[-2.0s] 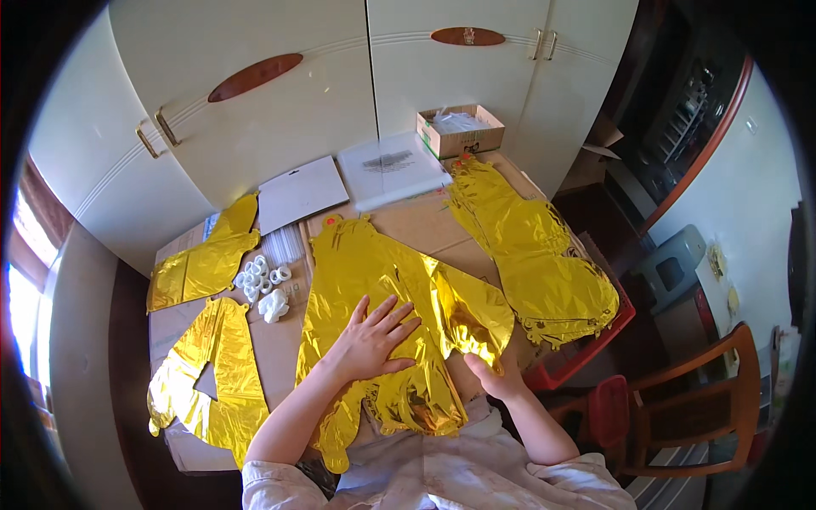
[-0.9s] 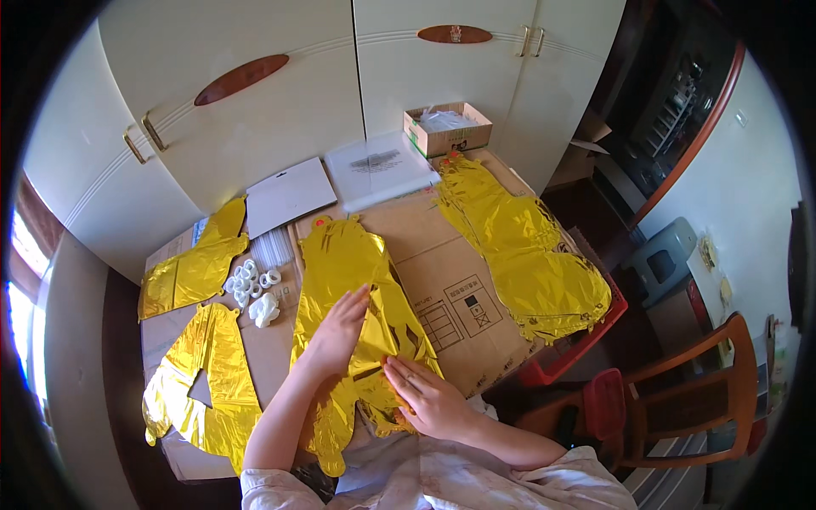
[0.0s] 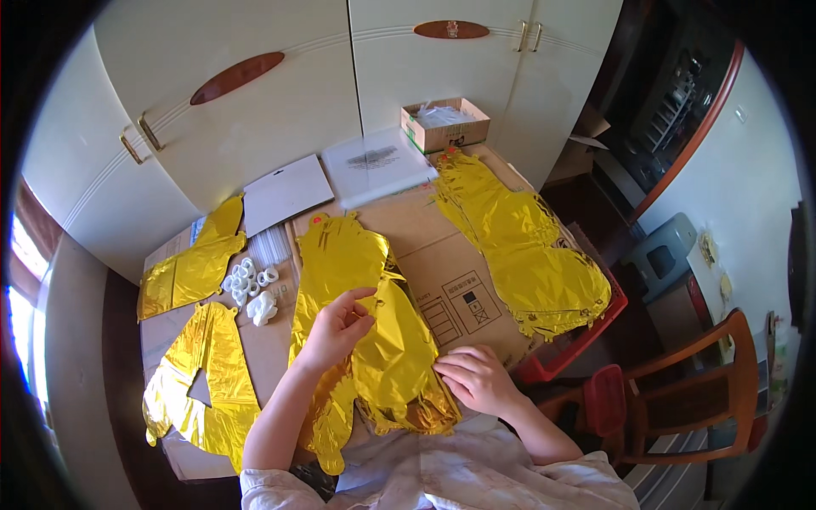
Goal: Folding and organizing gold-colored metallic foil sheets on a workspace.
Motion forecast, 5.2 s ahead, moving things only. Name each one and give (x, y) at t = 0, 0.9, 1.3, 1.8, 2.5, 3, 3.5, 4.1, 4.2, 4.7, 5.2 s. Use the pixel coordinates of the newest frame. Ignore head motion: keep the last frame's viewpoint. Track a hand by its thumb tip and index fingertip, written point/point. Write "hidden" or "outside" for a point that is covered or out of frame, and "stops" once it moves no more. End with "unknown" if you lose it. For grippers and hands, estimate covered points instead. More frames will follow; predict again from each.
left hand: (370, 319)/(372, 292) (375, 325)/(379, 290) (408, 357)/(415, 315) (393, 373)/(392, 327) unknown
right hand: (446, 379)/(438, 367) (440, 386)/(434, 371) (461, 371)/(490, 318) (438, 378)/(430, 360) (436, 380)/(427, 358) (435, 382)/(425, 359) (435, 382)/(425, 360) (439, 398)/(427, 369) (441, 403)/(428, 374) (453, 408)/(443, 403) (489, 334)/(502, 298)

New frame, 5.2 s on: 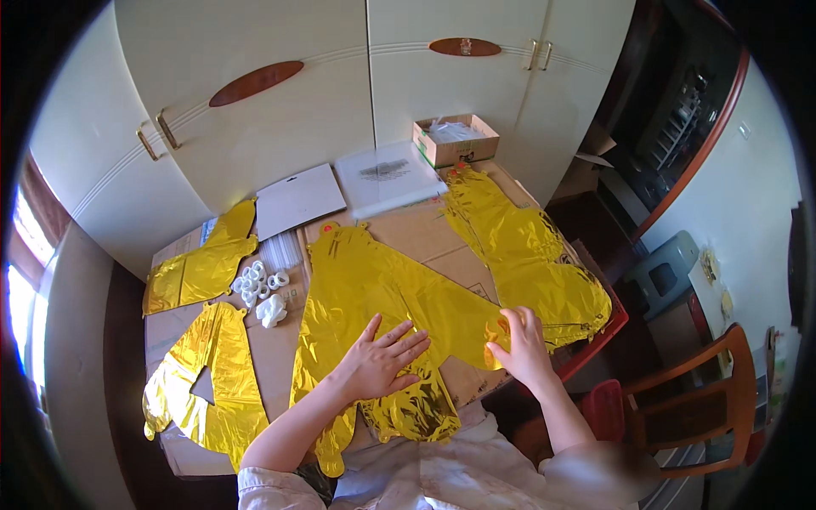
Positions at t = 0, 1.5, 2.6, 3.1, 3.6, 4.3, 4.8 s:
left hand: (418, 378)/(426, 339) (382, 344)/(363, 348) (375, 357)/(359, 356) (375, 358)/(355, 355) (374, 362)/(355, 356) (374, 363)/(355, 355) (391, 278)/(369, 276)
right hand: (492, 345)/(505, 310) (452, 350)/(435, 337) (449, 359)/(433, 352) stops

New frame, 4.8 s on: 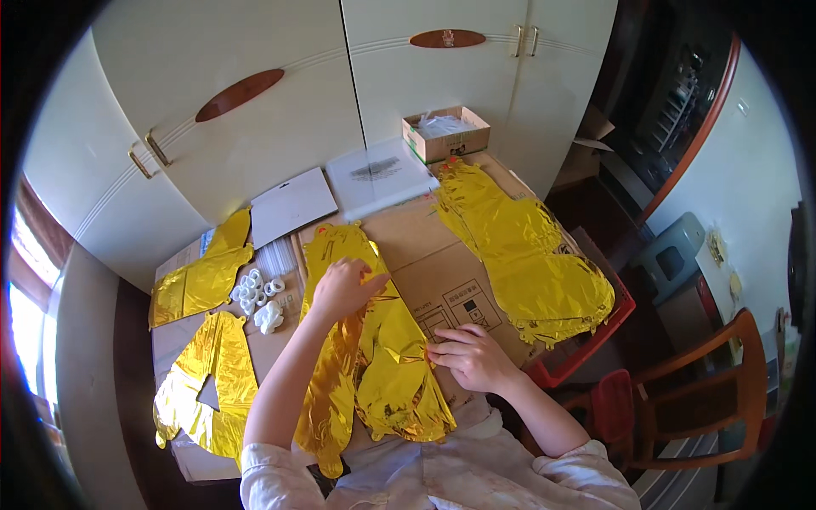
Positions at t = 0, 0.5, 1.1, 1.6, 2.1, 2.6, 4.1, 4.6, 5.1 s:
left hand: (384, 279)/(363, 278) (384, 258)/(373, 261) (373, 264)/(363, 264) (371, 266)/(361, 268) (413, 319)/(404, 292) (418, 344)/(395, 297) (399, 320)/(369, 251) unknown
right hand: (447, 361)/(433, 357) (447, 363)/(432, 359) (446, 364)/(432, 360) (445, 363)/(433, 361) (446, 364)/(433, 361) (446, 365)/(433, 362) (421, 302)/(399, 298) (429, 307)/(406, 314) (449, 339)/(426, 343)

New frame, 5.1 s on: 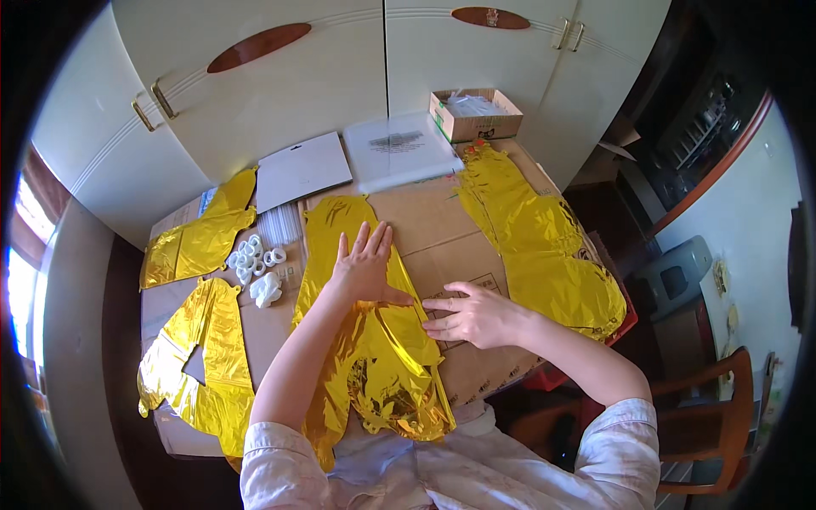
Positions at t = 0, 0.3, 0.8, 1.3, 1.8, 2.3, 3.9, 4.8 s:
large gold foil balloon with red valve: (365, 317) (365, 317) (366, 318) (365, 315) (364, 313) (363, 313) (369, 333) (370, 334)
right hand: (457, 332)/(433, 333) (465, 348)/(440, 350) (470, 356)/(443, 358) stops

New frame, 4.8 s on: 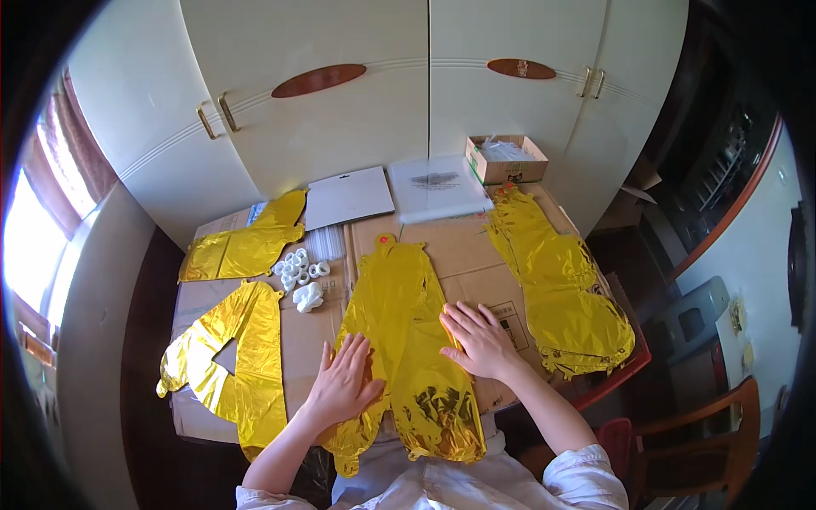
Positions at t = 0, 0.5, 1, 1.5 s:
left hand: (381, 383)/(365, 342) (392, 372)/(381, 329) (333, 424)/(300, 403) (347, 417)/(331, 413)

